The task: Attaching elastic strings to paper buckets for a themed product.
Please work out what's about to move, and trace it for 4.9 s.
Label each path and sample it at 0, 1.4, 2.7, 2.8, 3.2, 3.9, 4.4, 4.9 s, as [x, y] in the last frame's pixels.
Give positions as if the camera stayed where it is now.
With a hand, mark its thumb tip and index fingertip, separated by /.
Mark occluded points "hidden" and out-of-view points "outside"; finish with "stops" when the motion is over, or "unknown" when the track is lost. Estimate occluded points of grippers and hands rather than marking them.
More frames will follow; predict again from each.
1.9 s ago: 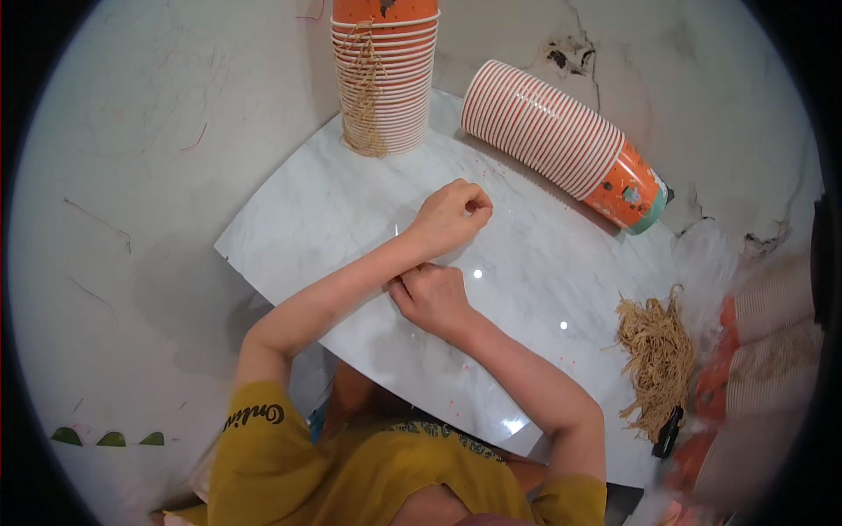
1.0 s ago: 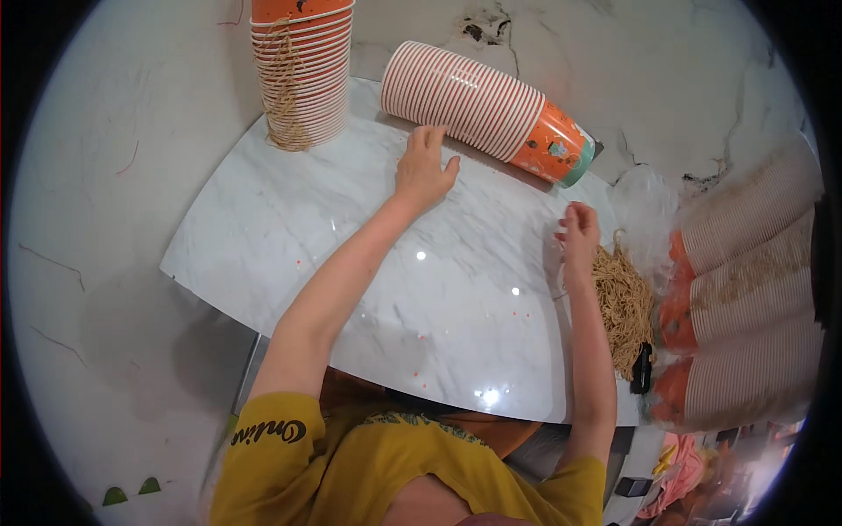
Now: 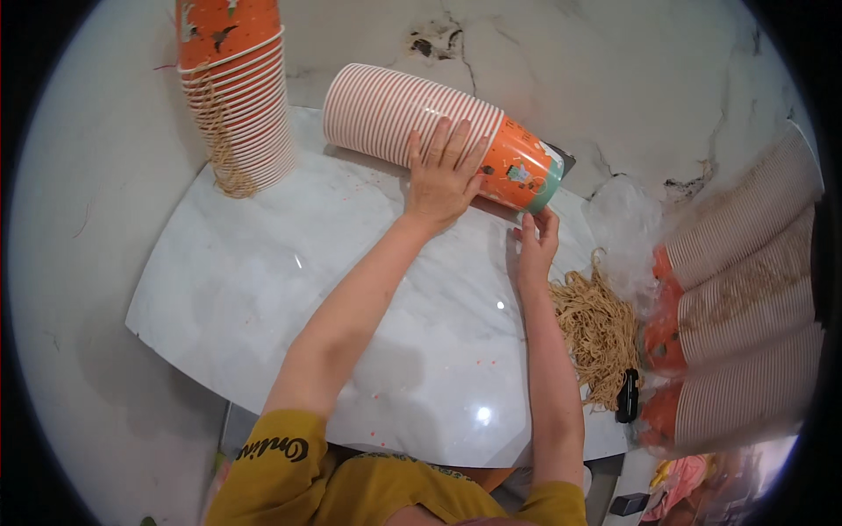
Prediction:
orange Halloween paper bucket: [521, 167] [527, 173] [578, 154] [525, 174] [491, 223] [481, 228] [477, 230] [483, 254]
left hand: [479, 178]/[484, 141] [476, 173]/[485, 141] [479, 190]/[500, 151] [475, 179]/[487, 142] [480, 181]/[493, 146] [450, 143]/[431, 106] [417, 118]/[411, 108] [464, 257]/[479, 234]
right hand: [528, 214]/[536, 205] [553, 221]/[553, 219] [606, 223]/[598, 206] [571, 240]/[562, 227] [524, 279]/[513, 276] [513, 277]/[502, 276] [504, 280]/[496, 280] [503, 281]/[494, 281]

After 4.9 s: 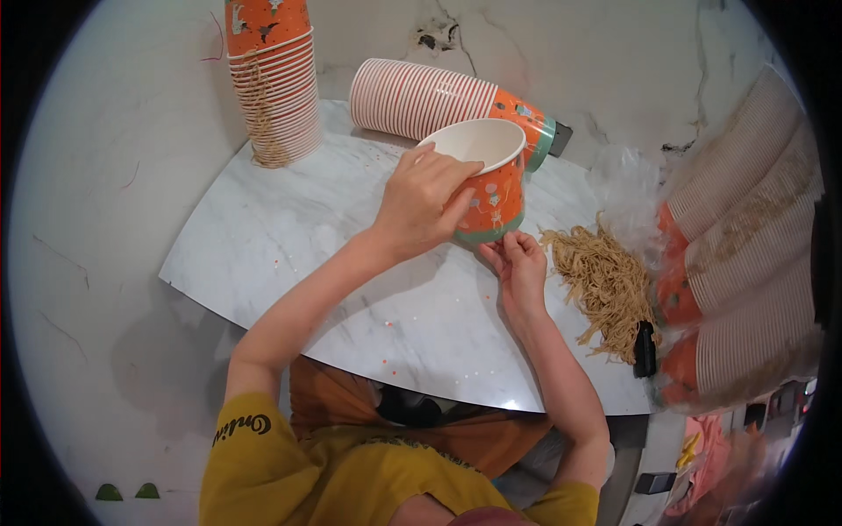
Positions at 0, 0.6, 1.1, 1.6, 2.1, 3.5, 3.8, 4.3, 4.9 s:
orange Halloween paper bucket: [479, 180] [446, 196] [438, 190] [436, 178] [432, 165] [453, 171] [457, 164] [447, 156] [458, 170]
left hand: [465, 189]/[476, 168] [432, 190]/[431, 176] [420, 187]/[432, 172] [420, 191]/[430, 184] [415, 189]/[425, 183] [420, 191]/[418, 181] [427, 193]/[431, 181] [421, 180]/[423, 168] [419, 182]/[421, 163]
right hand: [509, 231]/[502, 232] [465, 260]/[462, 262] [471, 261]/[473, 266] [496, 186]/[476, 153] [469, 193]/[465, 179] [511, 176]/[498, 186] [520, 172]/[518, 164] [496, 182]/[498, 171] [506, 176]/[507, 170]

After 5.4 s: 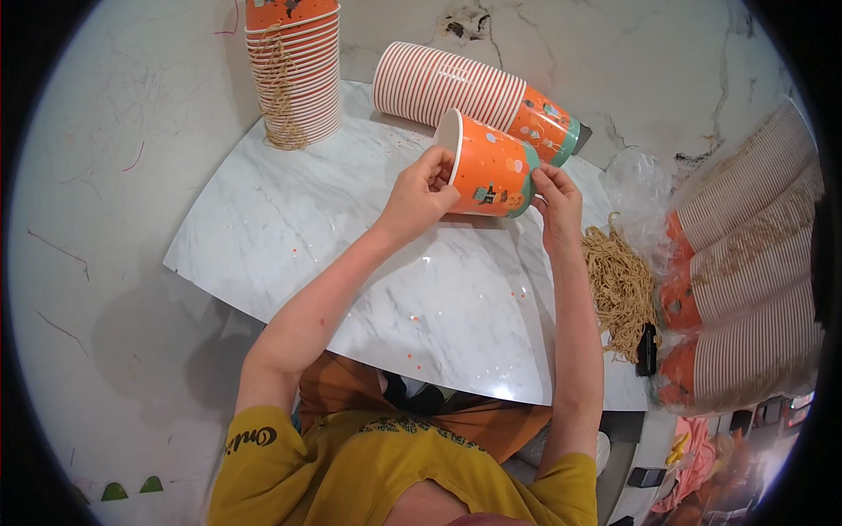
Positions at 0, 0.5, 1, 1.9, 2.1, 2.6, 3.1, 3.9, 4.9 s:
orange Halloween paper bucket: [487, 166] [486, 163] [479, 161] [474, 155] [475, 152] [474, 155] [463, 139] [447, 148] [482, 173]
left hand: [455, 189]/[457, 169] outside unknown
right hand: [534, 173]/[534, 168] [534, 176]/[537, 173] [529, 173]/[530, 171] [506, 193]/[512, 192] [500, 201]/[503, 193] [506, 186]/[507, 175] [511, 181]/[509, 178] [472, 209]/[467, 217] [611, 240]/[613, 235]

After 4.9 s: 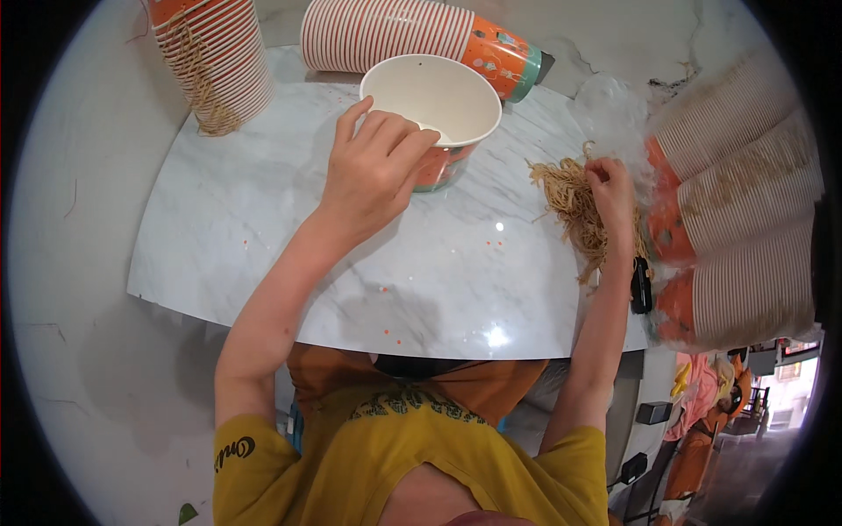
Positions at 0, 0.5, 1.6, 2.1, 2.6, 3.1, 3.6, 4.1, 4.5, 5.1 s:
orange Halloween paper bucket: [432, 116] [424, 115] [416, 110] stops
tan elastic string: hidden [580, 183] [514, 208] [471, 190] [490, 173] [468, 199] [460, 194] [468, 193] [471, 190] [447, 192]
left hand: [417, 156]/[431, 140] [406, 154]/[429, 137] [455, 200]/[459, 168] [456, 196]/[450, 201] [439, 181]/[434, 187] [439, 186]/[435, 191] [451, 198]/[447, 205] [443, 170]/[454, 201] [453, 196]/[454, 204] [439, 197]/[433, 207]
right hand: [589, 170]/[591, 165] [578, 180]/[579, 175] [446, 222]/[448, 212] [491, 189]/[491, 184] [552, 168]/[554, 164] [500, 197]/[500, 167] [463, 211]/[464, 197] [485, 199]/[486, 194] [489, 198]/[489, 195] [450, 207]/[449, 187]

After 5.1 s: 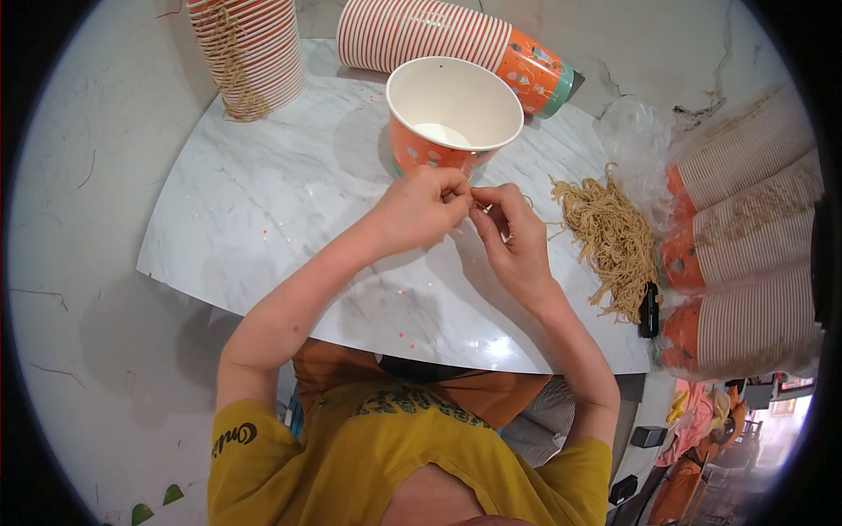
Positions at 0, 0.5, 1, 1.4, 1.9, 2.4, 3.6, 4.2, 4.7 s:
orange Halloween paper bucket: [451, 116] [451, 116] [451, 116] [455, 122] [462, 132] [465, 134] [473, 137] [459, 153] [470, 114]
tan elastic string: [474, 201] [467, 191] [485, 227] [495, 222] [498, 213] [495, 213] [496, 207] [500, 183] [501, 190]
left hand: [465, 205]/[458, 214] [460, 188]/[454, 193] [445, 142]/[449, 130] [468, 160]/[473, 149] [500, 174]/[500, 162] [497, 175]/[502, 162] [497, 176]/[499, 165] [494, 171]/[491, 175] [490, 160]/[481, 156]
right hand: [475, 216]/[476, 196] [474, 195]/[480, 187] [488, 187]/[486, 189] [503, 179]/[502, 182] [507, 182]/[510, 182] [502, 183]/[507, 185] [502, 181]/[506, 183] [501, 183]/[504, 187] [509, 178]/[497, 175]

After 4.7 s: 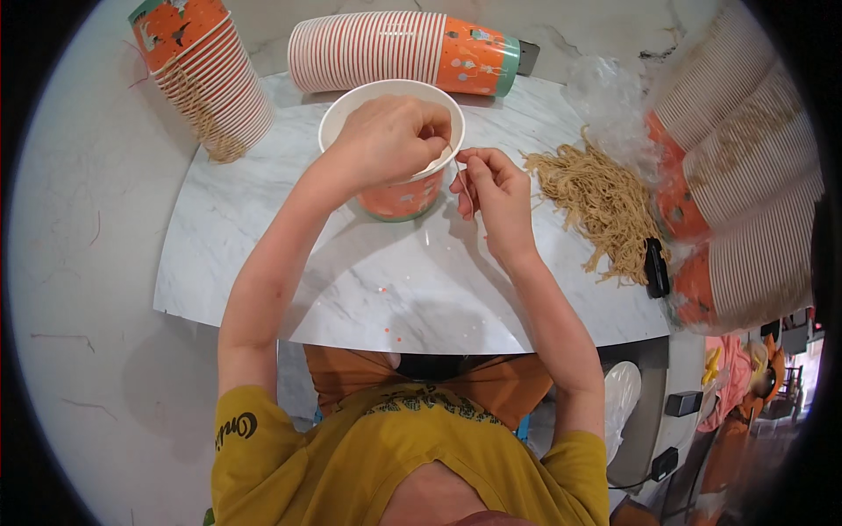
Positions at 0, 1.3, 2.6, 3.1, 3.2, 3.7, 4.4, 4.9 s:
tan elastic string: [460, 174] [445, 160] [433, 159] [429, 151] [430, 152] [419, 146] [409, 149] [398, 151]
left hand: [439, 147]/[432, 145] [402, 165]/[404, 160] [411, 181]/[409, 171] [426, 158]/[426, 158] [430, 164]/[428, 162] [410, 163]/[406, 164] [398, 156]/[402, 160] [390, 154]/[396, 158]
right hand: [467, 161]/[457, 161] [437, 176]/[425, 170] [433, 173]/[424, 173] [422, 181]/[413, 185] [424, 180]/[415, 184] [433, 176]/[431, 182] [419, 165]/[416, 157] [403, 168]/[403, 154]

